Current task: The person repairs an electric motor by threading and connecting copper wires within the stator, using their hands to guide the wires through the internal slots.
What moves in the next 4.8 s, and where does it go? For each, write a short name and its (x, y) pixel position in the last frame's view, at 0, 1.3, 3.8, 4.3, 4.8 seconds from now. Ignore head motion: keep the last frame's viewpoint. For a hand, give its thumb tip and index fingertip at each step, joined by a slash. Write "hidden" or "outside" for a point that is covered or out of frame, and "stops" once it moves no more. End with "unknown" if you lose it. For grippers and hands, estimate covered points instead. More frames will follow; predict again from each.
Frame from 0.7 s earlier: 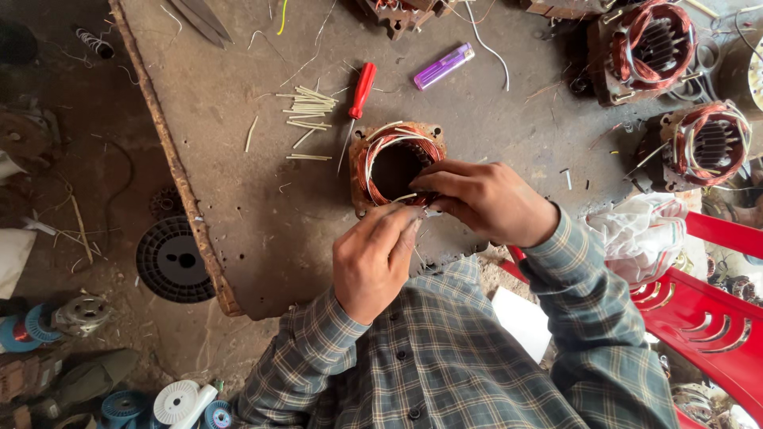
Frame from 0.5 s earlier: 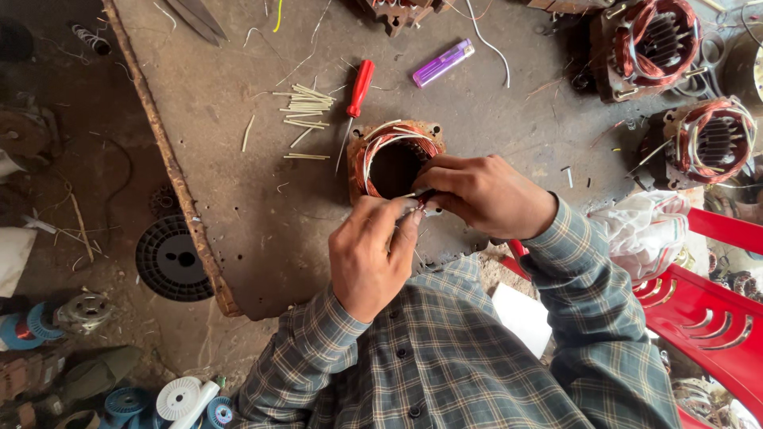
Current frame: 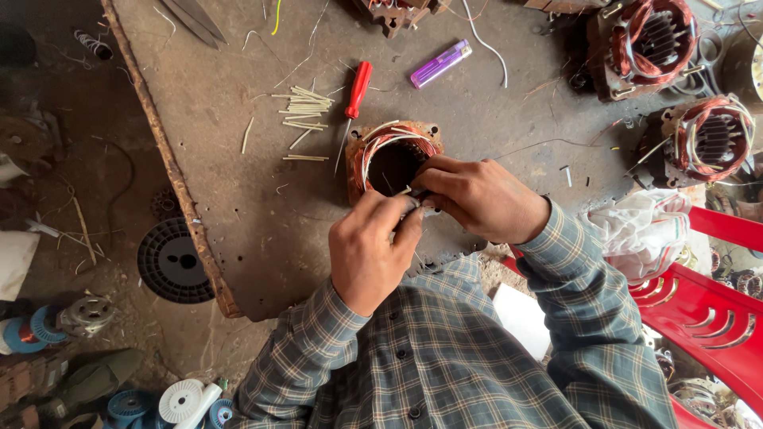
copper-wound stator with white sleeved leads: (395, 166) (395, 165) outside stops
left hand: (419, 210)/(409, 203) (384, 204)/(390, 185) (335, 243)/(326, 238) stops
right hand: (425, 201)/(416, 184) (436, 200)/(421, 189) outside unknown

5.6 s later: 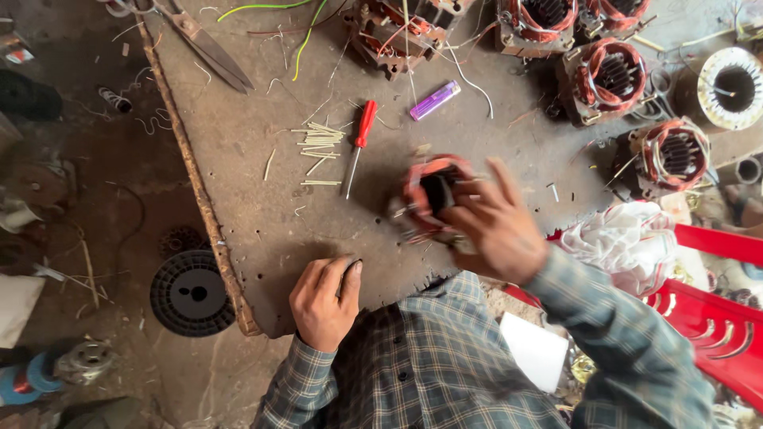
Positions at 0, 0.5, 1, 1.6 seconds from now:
copper-wound stator with white sleeved leads: (427, 6) (427, 6) (460, 19) (504, 94)

